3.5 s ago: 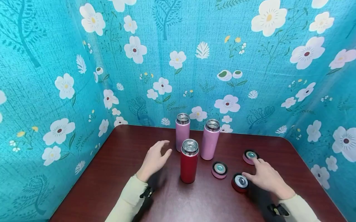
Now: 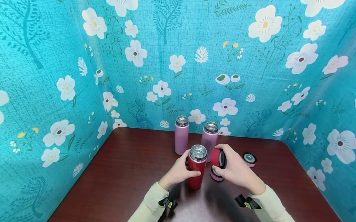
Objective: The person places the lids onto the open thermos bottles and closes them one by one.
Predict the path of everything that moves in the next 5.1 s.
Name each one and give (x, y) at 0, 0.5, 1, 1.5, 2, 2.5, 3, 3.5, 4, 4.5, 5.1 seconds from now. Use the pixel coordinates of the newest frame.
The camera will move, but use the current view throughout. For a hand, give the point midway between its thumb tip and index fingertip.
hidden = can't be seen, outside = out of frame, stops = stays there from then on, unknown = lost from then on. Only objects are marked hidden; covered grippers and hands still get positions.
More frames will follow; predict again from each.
red thermos lid with steel top: (218, 158) (215, 154) (218, 150) (218, 149) (218, 148) (212, 148) (204, 148) (200, 148) stops
right hand: (217, 158) (215, 153) (218, 150) (217, 150) (219, 149) (213, 147) (206, 146) (204, 145) (202, 148) stops

